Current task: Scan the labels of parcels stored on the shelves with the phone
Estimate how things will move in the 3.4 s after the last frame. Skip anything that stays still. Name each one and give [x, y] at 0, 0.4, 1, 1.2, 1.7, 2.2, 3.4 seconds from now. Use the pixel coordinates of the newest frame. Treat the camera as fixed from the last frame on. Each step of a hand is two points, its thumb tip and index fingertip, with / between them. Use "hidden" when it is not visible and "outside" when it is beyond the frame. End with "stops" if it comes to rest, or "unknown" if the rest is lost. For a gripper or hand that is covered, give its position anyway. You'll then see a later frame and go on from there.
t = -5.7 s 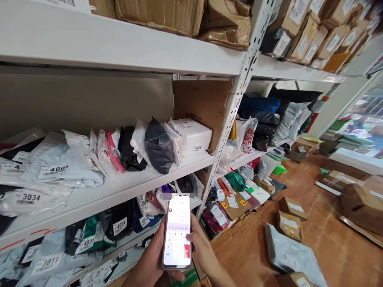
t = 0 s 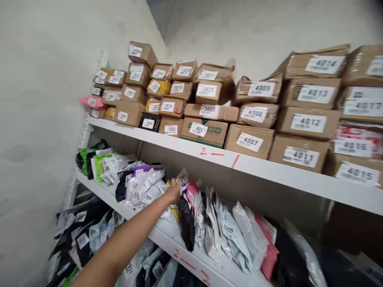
white mailer bag with blue lettering: [183, 183] [175, 187] [171, 188] [171, 187] [171, 188] [171, 191] [182, 206]
left hand: [179, 205]/[181, 178] [178, 197]/[176, 177] [174, 201]/[168, 189] [173, 197]/[168, 184] [175, 179]/[168, 173] [177, 192]/[182, 179] [182, 185]/[178, 190]

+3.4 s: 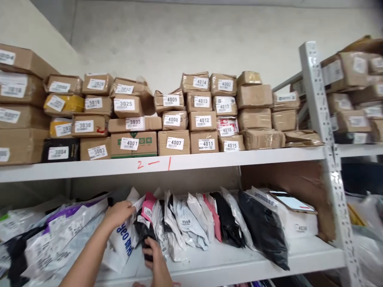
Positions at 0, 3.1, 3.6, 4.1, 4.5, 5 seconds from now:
smartphone in a tan case: [291, 203] [296, 194] [280, 222] [294, 219] [299, 222] [296, 223]
white mailer bag with blue lettering: [122, 238] [153, 233] stops
white plastic mailer bag: [236, 215] [236, 215] [234, 205] [240, 211] stops
dark gray plastic mailer bag: [264, 229] [264, 229] [264, 229] [253, 208] [255, 211] [254, 212]
right hand: outside/[148, 238] [292, 199]/[293, 196] [282, 237]/[264, 212] [291, 227]/[274, 210] [296, 229]/[281, 215] [292, 231]/[278, 216]

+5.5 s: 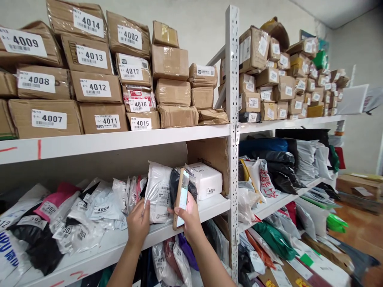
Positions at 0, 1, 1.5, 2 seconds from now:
smartphone in a tan case: [181, 199] hidden hidden [173, 251]
left hand: [149, 203]/[152, 202] [147, 215]/[148, 223] [146, 215]/[149, 217] [147, 217]/[150, 215]

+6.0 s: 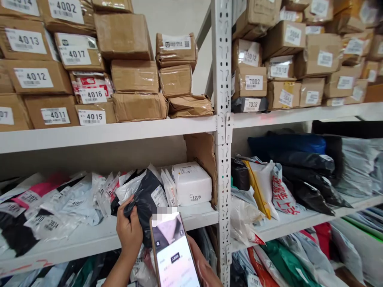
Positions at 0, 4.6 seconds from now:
smartphone in a tan case: [174, 255] [154, 216]
dark gray plastic mailer bag: [147, 203] [145, 195]
left hand: [133, 207]/[133, 200] [146, 178]/[144, 177]
right hand: [202, 252]/[180, 232] [143, 228]/[158, 209]

